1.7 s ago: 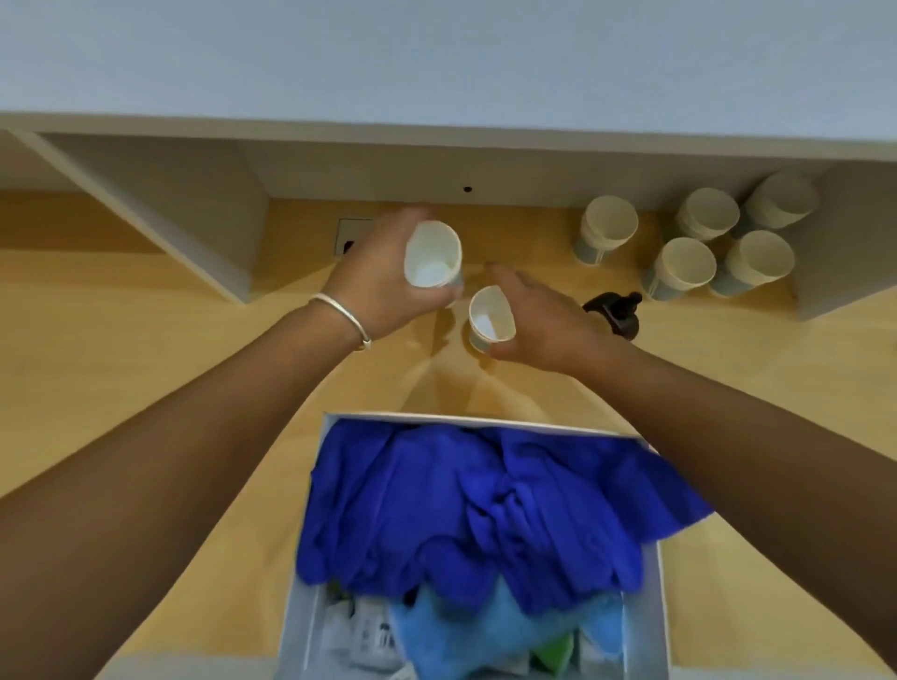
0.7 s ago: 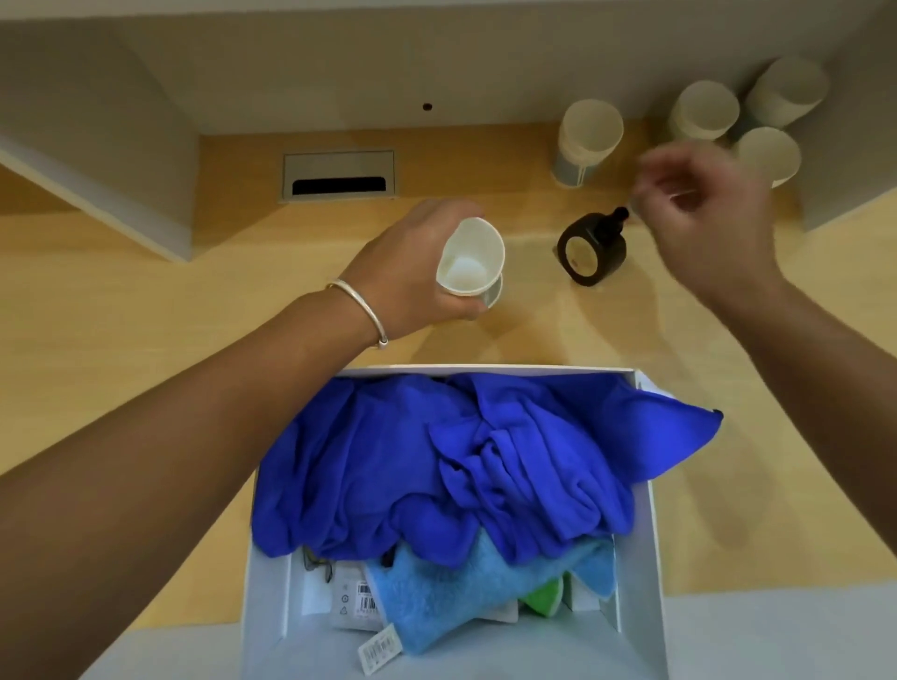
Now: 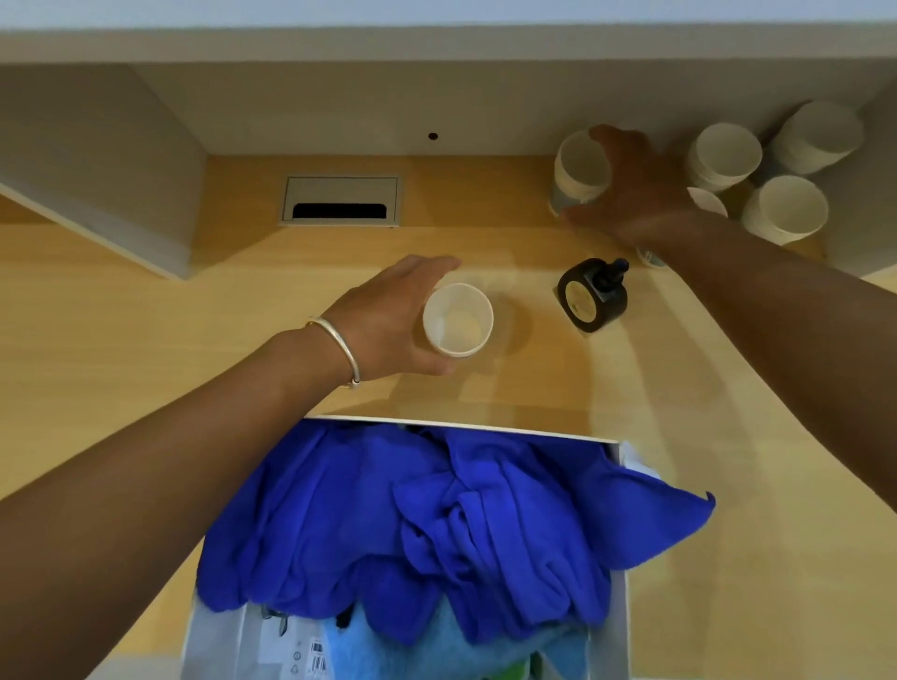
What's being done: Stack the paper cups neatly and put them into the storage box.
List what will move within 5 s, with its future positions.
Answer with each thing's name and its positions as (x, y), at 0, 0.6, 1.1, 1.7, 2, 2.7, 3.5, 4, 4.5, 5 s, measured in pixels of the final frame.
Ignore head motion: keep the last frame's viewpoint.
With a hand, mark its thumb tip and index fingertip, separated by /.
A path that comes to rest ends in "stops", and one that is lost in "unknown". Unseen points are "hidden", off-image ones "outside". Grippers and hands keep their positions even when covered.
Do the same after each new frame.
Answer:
stack of white paper cups: (458, 320) (461, 323) (458, 327) (443, 349) (456, 339) (492, 323) (493, 322) (485, 325) (537, 340) (648, 371)
white paper cup: (579, 171) (548, 171) (531, 177) (451, 321) (463, 327) hidden hidden hidden hidden hidden
white paper cup: (701, 208) (701, 208) (701, 208) (701, 208) (701, 208) (679, 227) (571, 238) (498, 316) hidden hidden
left hand: (453, 374)/(458, 263) (457, 372)/(453, 284) (449, 368)/(444, 305) (439, 373)/(439, 308) (456, 381)/(459, 305) (486, 365)/(490, 297) (491, 368)/(488, 297) (501, 371)/(491, 304) (528, 395)/(533, 311) (645, 418)/(645, 340)
right hand: (559, 213)/(592, 132) (537, 200)/(572, 124) (520, 204)/(550, 121) (445, 363)/(447, 265) (462, 372)/(456, 280) (654, 258)/(699, 197) (543, 279)/(595, 151) (487, 357)/(487, 262) (614, 330)/(649, 259) (761, 261)/(828, 202)

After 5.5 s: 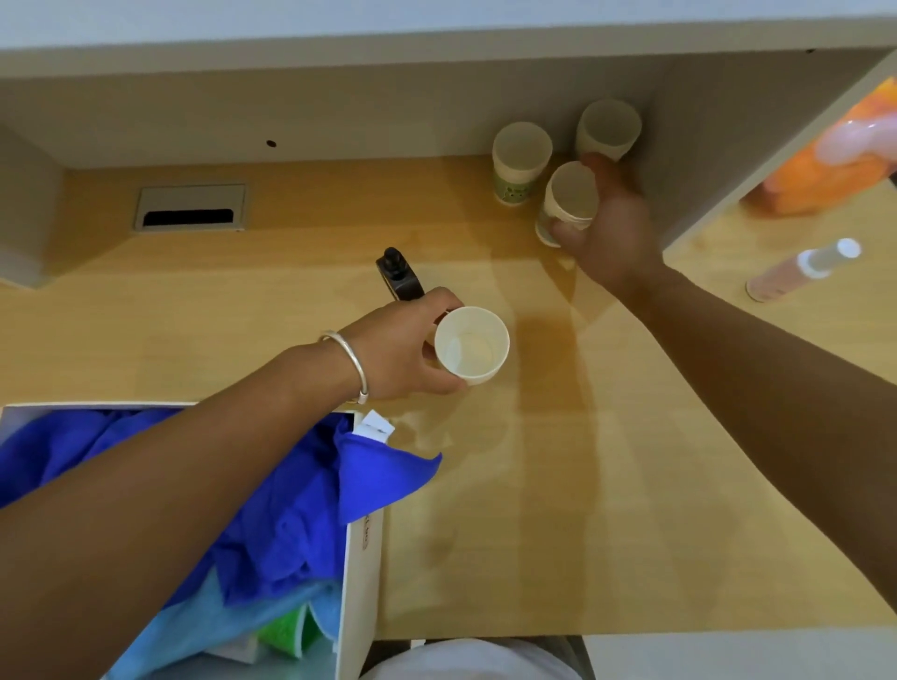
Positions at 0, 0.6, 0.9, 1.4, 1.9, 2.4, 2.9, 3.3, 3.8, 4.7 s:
stack of white paper cups: (471, 345) (462, 344) (463, 343) (476, 341) (479, 333) (469, 335) (473, 330) (482, 330) (484, 333) (486, 337)
white paper cup: (568, 200) (476, 330) (465, 341) hidden hidden hidden hidden hidden hidden hidden
white paper cup with green print: (519, 161) (519, 161) (519, 161) (516, 158) (520, 165) (501, 303) (477, 326) hidden hidden hidden
white paper cup: (607, 132) (607, 132) (607, 132) (607, 132) (607, 132) (607, 132) (607, 132) (607, 132) (592, 136) (493, 327)
left hand: (466, 387)/(467, 322) (471, 386)/(471, 315) (465, 389)/(454, 334) (471, 380)/(465, 319) (474, 375)/(472, 293) (475, 372)/(478, 301) (478, 371)/(481, 305) (470, 371)/(475, 297) (460, 371)/(464, 304) (416, 367)/(409, 275)
right hand: (545, 220)/(582, 158) (458, 372)/(476, 279) (454, 384)/(474, 296) (507, 188)/(536, 123) (500, 181)/(526, 113) (476, 349)/(493, 241) (458, 370)/(477, 276) (559, 189)/(600, 146) (564, 143)/(615, 102) (475, 376)/(497, 282)

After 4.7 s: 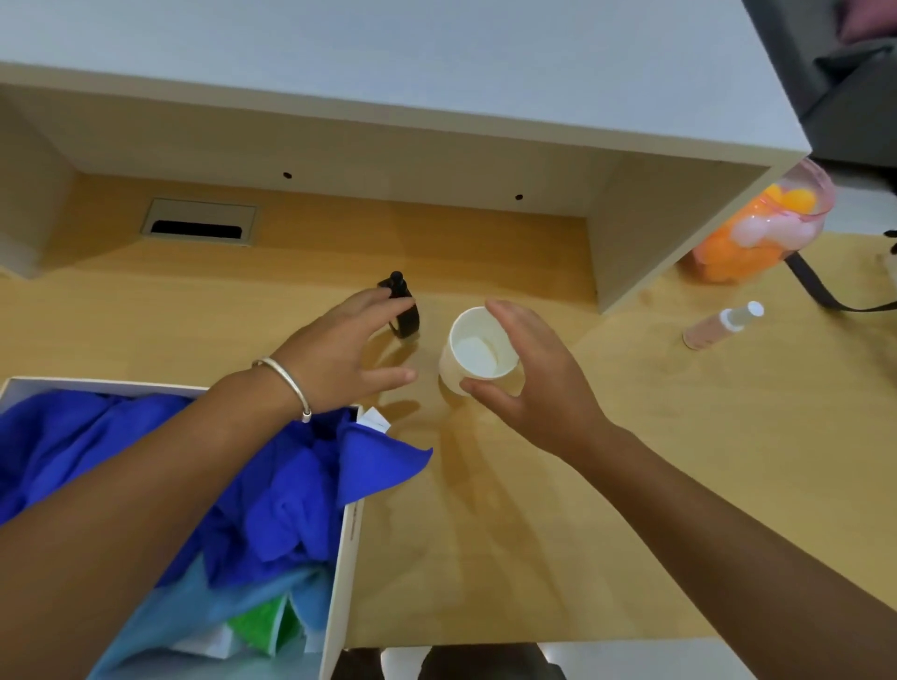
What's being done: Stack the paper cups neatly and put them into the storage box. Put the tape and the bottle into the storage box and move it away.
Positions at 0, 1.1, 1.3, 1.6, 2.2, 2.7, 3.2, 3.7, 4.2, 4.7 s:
stack of white paper cups: (476, 351) (506, 326) (553, 302) (488, 293) (281, 408) (271, 416) (691, 416) stops
round black bottle: (401, 306) (401, 306) (401, 306) (401, 306) (401, 306) (401, 306) (401, 306) (401, 301) (95, 468) (22, 592)
left hand: (414, 372)/(413, 293) (38, 416)/(20, 355) outside outside (27, 480)/(83, 394) (75, 463)/(122, 427) (145, 357)/(186, 317) (79, 350)/(142, 352) outside/(26, 389) outside/(6, 420)
right hand: (466, 382)/(490, 304) (439, 385)/(474, 330) (405, 378)/(460, 325) (185, 438)/(254, 346) (192, 481)/(212, 401) (230, 472)/(242, 413) (395, 328)/(441, 305) (390, 309)/(398, 300) (10, 539)/outside outside

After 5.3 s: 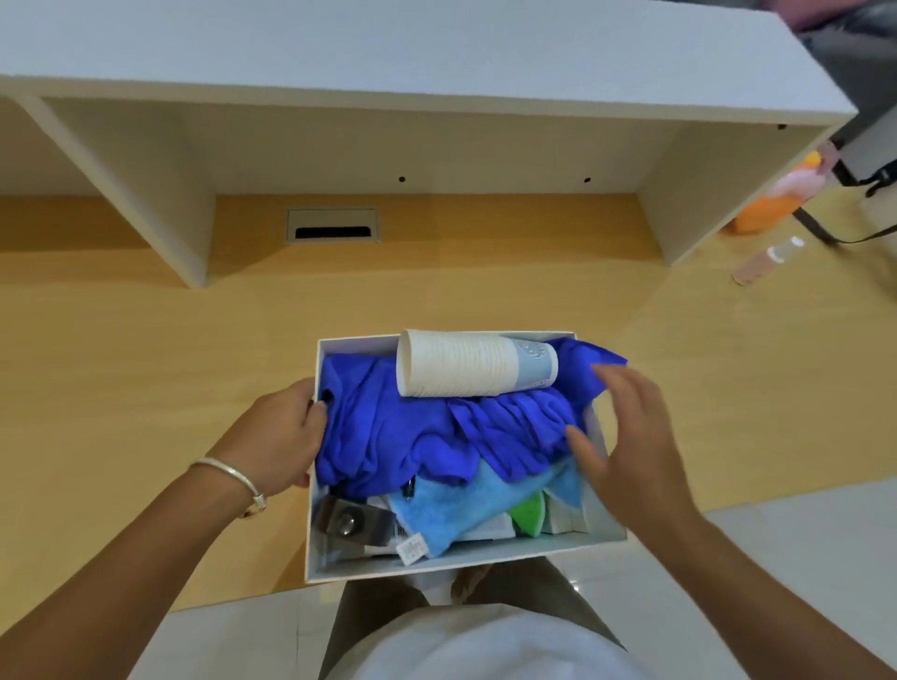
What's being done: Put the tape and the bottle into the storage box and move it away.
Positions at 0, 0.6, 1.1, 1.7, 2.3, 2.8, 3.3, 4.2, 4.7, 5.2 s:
stack of white paper cups: (475, 365) (475, 365) (475, 365) (475, 365) (475, 365) (475, 365) (475, 365) (820, 331) outside outside
round black bottle: (355, 522) (355, 522) (355, 522) (355, 522) (355, 522) (355, 522) (355, 522) (755, 472) (885, 657) outside
small pink bottle with white cap: (765, 262) (765, 262) (765, 262) (768, 256) outside (751, 393) (763, 424) (796, 456) outside outside
white storage box with blue cloths: (460, 451) (671, 406) (807, 375) (807, 376) (800, 380) (797, 378) (797, 378) (812, 396) outside outside
left hand: (321, 397)/(337, 403) (568, 361)/(586, 355) (689, 340)/(713, 322) (690, 339)/(707, 317) (696, 350)/(704, 327) (701, 373)/(691, 346) (714, 391)/(703, 352) (720, 426)/(707, 366) (834, 642)/(840, 528) outside
right hand: (571, 430)/(594, 375) (771, 378)/(759, 340) (849, 287)/(847, 275) (762, 262)/(763, 249) outside (758, 418)/(745, 374) (887, 395)/outside outside/(895, 347) outside outside

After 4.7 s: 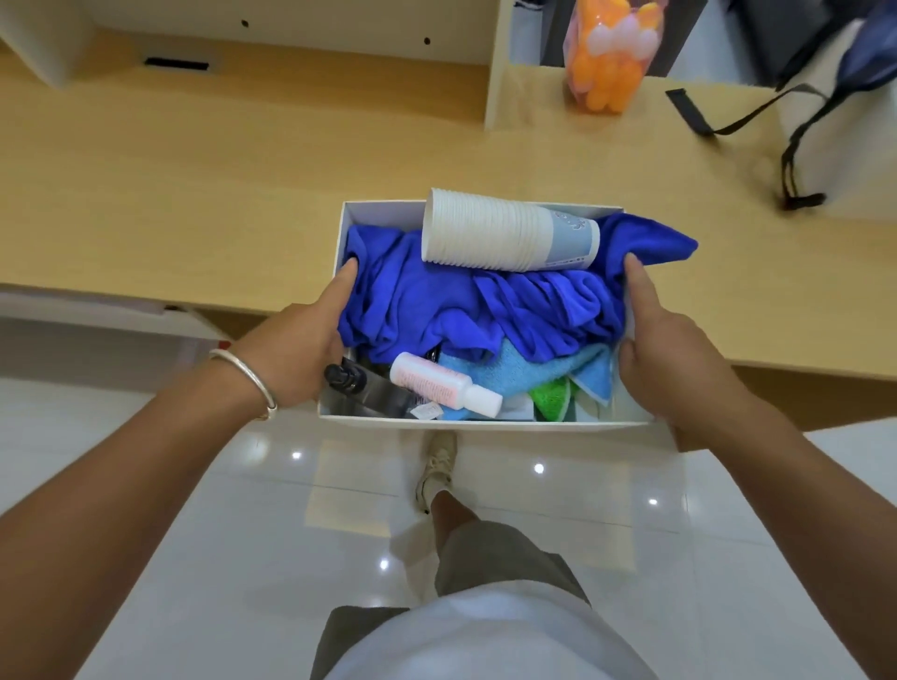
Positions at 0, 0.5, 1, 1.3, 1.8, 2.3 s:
stack of white paper cups: (509, 233) (530, 465) (542, 462) (523, 448) (490, 437) (482, 414)
round black bottle: (370, 388) (409, 638) (460, 573) (456, 530) (435, 494) (434, 463)
small pink bottle with white cap: (443, 384) (476, 626) (505, 565) (491, 527) (462, 492) (457, 463)
white storage box with blue cloths: (484, 315) (512, 551) (531, 518) (511, 491) (477, 470) (470, 444)
left hand: (321, 361)/(354, 255) (369, 591)/(370, 487) (427, 551)/(432, 480) (431, 515)/(433, 460) (431, 461)/(427, 437) (425, 445)/(417, 420)
right hand: (627, 337)/(634, 251) (647, 564)/(652, 487) (612, 529)/(624, 480) (576, 506)/(586, 464) (527, 478)/(539, 450) (507, 452)/(522, 425)

